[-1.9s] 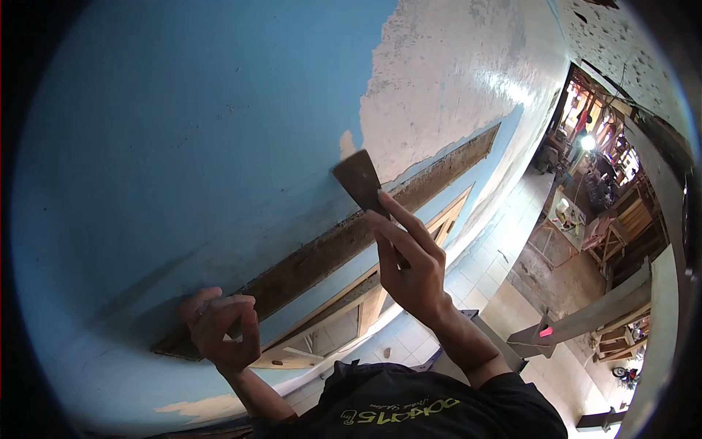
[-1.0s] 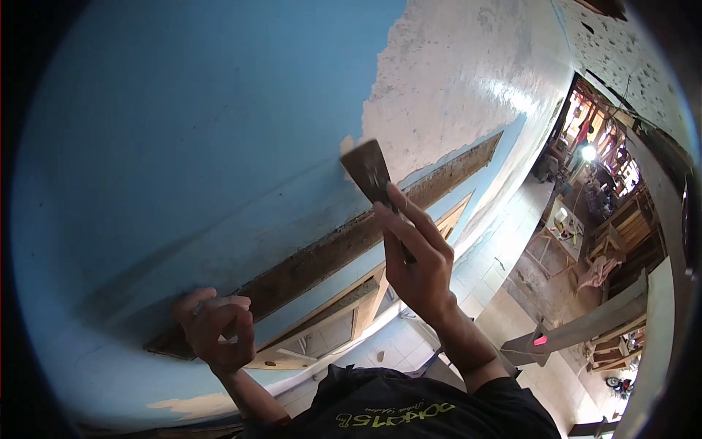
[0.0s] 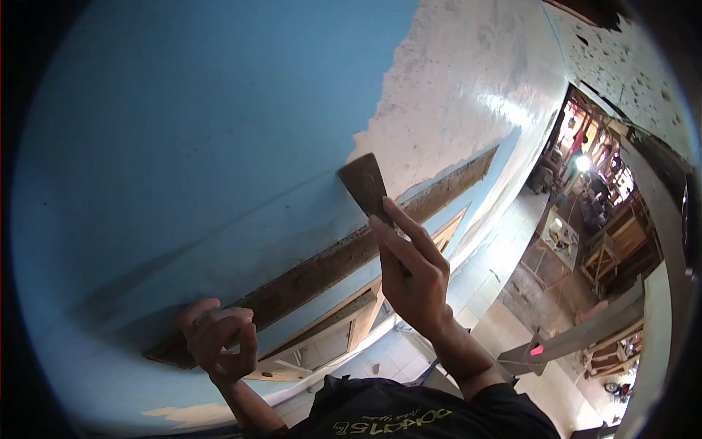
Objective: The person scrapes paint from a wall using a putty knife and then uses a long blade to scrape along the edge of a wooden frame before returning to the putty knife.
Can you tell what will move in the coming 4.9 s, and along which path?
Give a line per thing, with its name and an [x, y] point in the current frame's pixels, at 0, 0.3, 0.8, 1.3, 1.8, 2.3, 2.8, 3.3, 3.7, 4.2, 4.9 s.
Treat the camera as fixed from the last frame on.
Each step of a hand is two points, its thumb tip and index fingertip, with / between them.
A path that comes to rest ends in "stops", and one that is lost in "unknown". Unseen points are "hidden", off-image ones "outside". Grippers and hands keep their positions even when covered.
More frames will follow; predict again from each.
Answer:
metal putty knife: [376, 207] [381, 203] [387, 152] [387, 223] [384, 242] [377, 249] [420, 227] [440, 207] [455, 231] [433, 202] [429, 192]
right hand: [386, 244]/[375, 222] [391, 231]/[378, 209] [398, 195]/[386, 166] [394, 251]/[385, 235] [390, 268]/[383, 250] [383, 274]/[379, 257] [425, 236]/[421, 223] [466, 204]/[473, 190] [502, 185]/[487, 183] [506, 176]/[488, 200] [510, 178]/[488, 200]

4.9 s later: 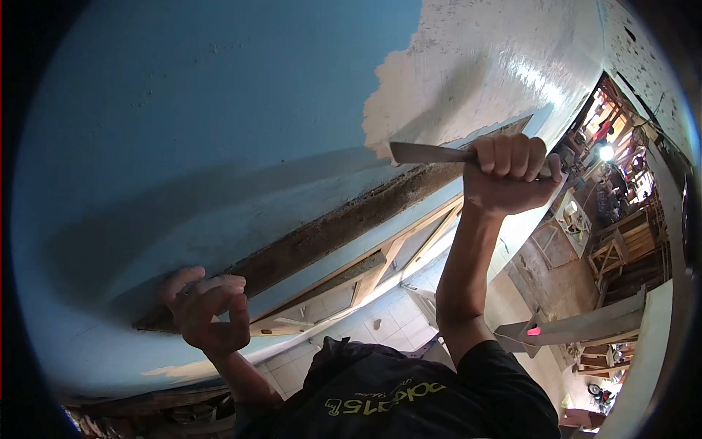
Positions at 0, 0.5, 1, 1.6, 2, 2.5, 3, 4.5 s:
right hand: [559, 158]/[531, 178] [568, 165]/[537, 185] [566, 164]/[533, 186] [558, 165]/[531, 191] [559, 165]/[535, 188] [557, 164]/[533, 188] [562, 154]/[537, 180] [588, 148]/[554, 177]

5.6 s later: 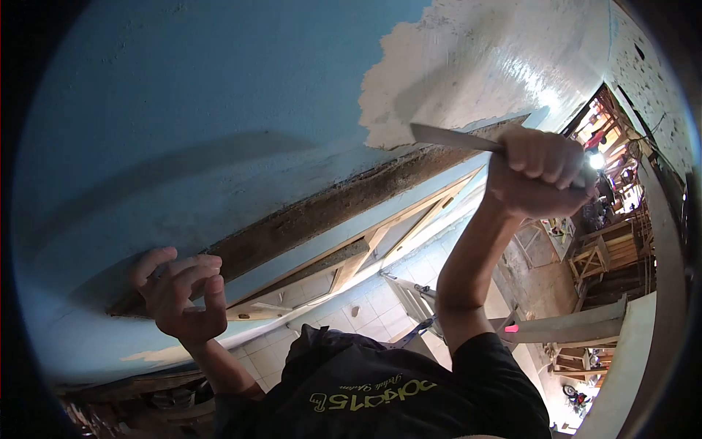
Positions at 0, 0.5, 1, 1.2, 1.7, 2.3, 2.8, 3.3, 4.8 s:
metal putty knife: [488, 145] [491, 148] [467, 145] [485, 147] [450, 142] [477, 136] [450, 129] [393, 147] [445, 129]
right hand: [590, 164]/[560, 186] [579, 167]/[552, 185] [563, 159]/[536, 179] [580, 161]/[555, 181] [563, 149]/[533, 174] [615, 159]/[571, 187] [590, 133]/[542, 159] [579, 148]/[516, 175] [603, 142]/[541, 170]

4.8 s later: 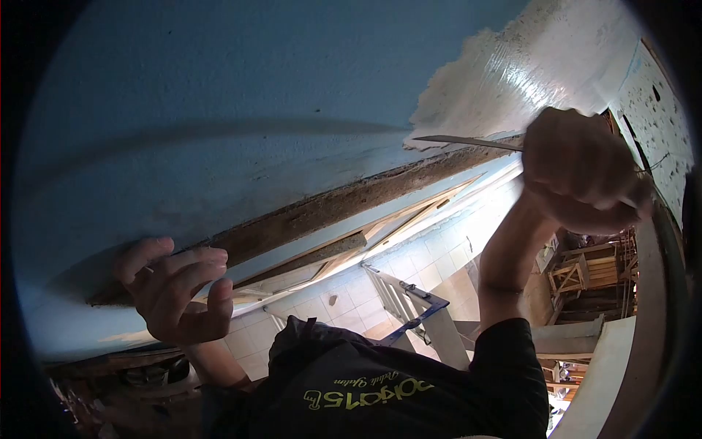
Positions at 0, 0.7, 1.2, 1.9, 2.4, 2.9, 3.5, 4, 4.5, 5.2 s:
metal putty knife: [505, 146] [472, 155] [457, 152] [505, 151] [479, 154] [497, 159] [499, 157] [484, 153] [477, 153] [485, 154]
right hand: [642, 196]/[586, 206] [628, 198]/[575, 210] [632, 192]/[567, 199] [652, 233]/[601, 232] [639, 225]/[592, 233] [634, 229]/[584, 233] [645, 227]/[590, 229] [643, 229]/[588, 230] [641, 209]/[587, 223] [650, 217]/[587, 228]

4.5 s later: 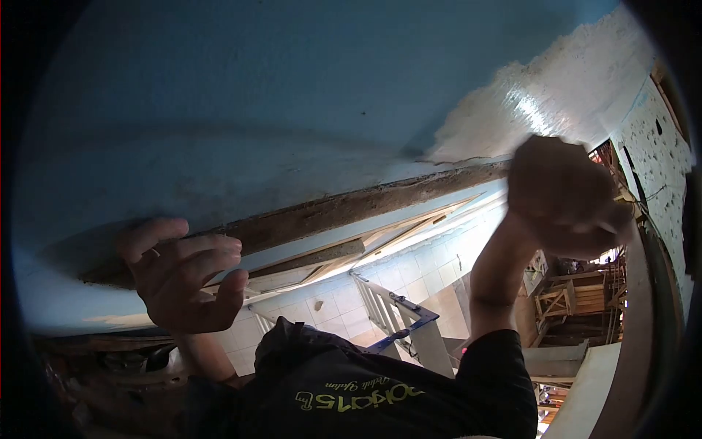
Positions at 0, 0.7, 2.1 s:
metal putty knife: [494, 171] [501, 173] [519, 259]
right hand: [633, 229]/[585, 240] [641, 237]/[585, 244] [548, 268]/[502, 277]

